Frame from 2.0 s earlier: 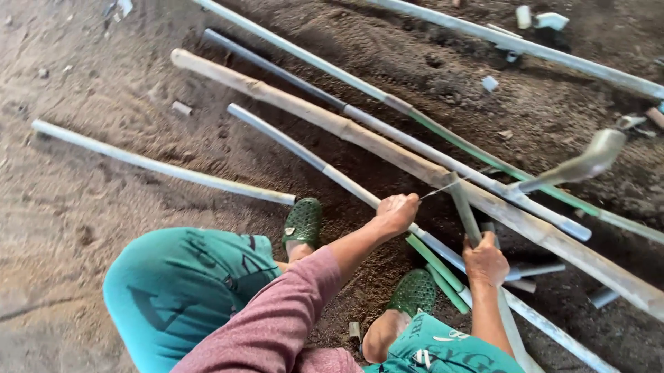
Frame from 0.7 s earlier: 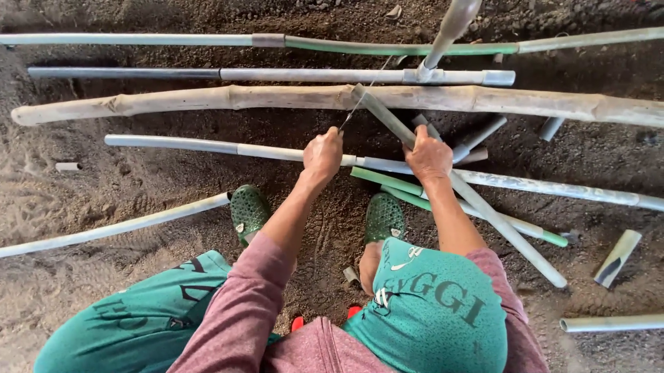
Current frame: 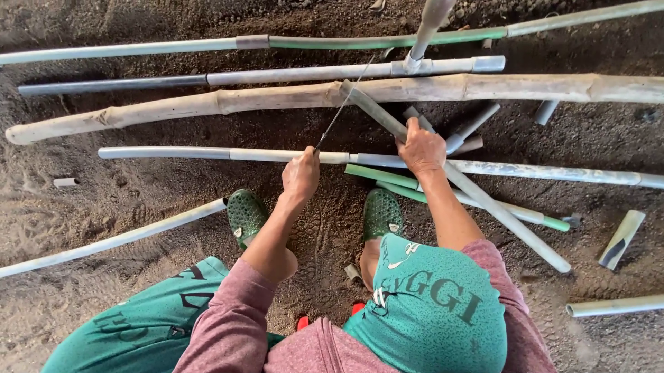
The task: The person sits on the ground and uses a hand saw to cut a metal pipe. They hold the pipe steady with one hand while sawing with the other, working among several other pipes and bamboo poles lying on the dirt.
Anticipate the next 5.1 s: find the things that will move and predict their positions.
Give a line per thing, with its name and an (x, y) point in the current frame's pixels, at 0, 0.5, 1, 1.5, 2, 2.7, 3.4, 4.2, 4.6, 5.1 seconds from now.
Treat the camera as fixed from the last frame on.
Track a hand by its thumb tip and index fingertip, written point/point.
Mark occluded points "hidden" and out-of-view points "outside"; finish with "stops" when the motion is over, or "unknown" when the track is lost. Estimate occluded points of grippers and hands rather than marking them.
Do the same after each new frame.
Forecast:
left hand: (319, 149)/(318, 159) (317, 147)/(317, 157) (319, 149)/(318, 160) (324, 144)/(323, 157) (330, 142)/(328, 153) (321, 156)/(321, 168) (329, 140)/(329, 151) (325, 148)/(325, 158) (324, 151)/(326, 162) (325, 151)/(328, 163)
right hand: (395, 137)/(410, 132) (394, 137)/(410, 132) (395, 139)/(409, 133) (396, 137)/(410, 133) (396, 139)/(410, 133) (395, 138)/(410, 133) (395, 137)/(411, 133) (396, 138)/(410, 133) (392, 134)/(408, 132) (401, 123)/(410, 133)

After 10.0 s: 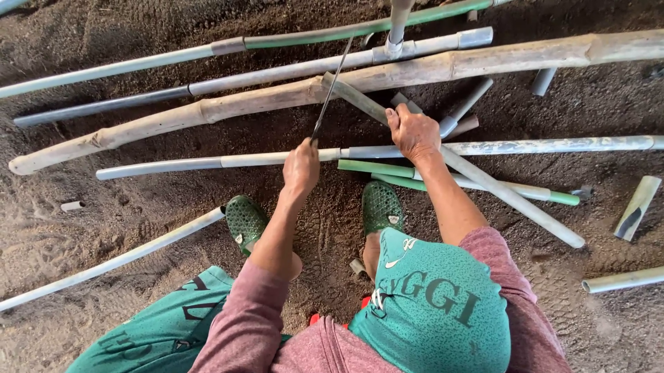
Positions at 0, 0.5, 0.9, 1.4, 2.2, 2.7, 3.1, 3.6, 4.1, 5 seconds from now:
thin hand saw: (332, 87) (330, 93) (333, 84) (332, 86) (336, 78) (337, 74) (337, 76) (336, 76) (337, 73) (333, 84)

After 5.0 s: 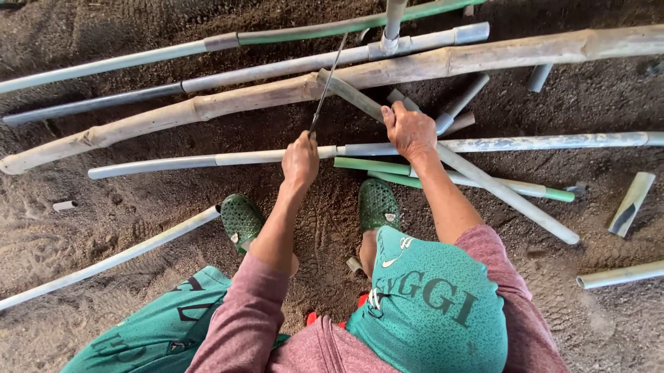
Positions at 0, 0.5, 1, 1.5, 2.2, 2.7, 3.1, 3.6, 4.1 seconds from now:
thin hand saw: (329, 81) (332, 74) (333, 69) (332, 71) (323, 94) stops
left hand: (312, 136)/(313, 147) (312, 131)/(314, 143) (313, 132)/(314, 142) (313, 133)/(317, 146) (307, 151)/(312, 161) stops

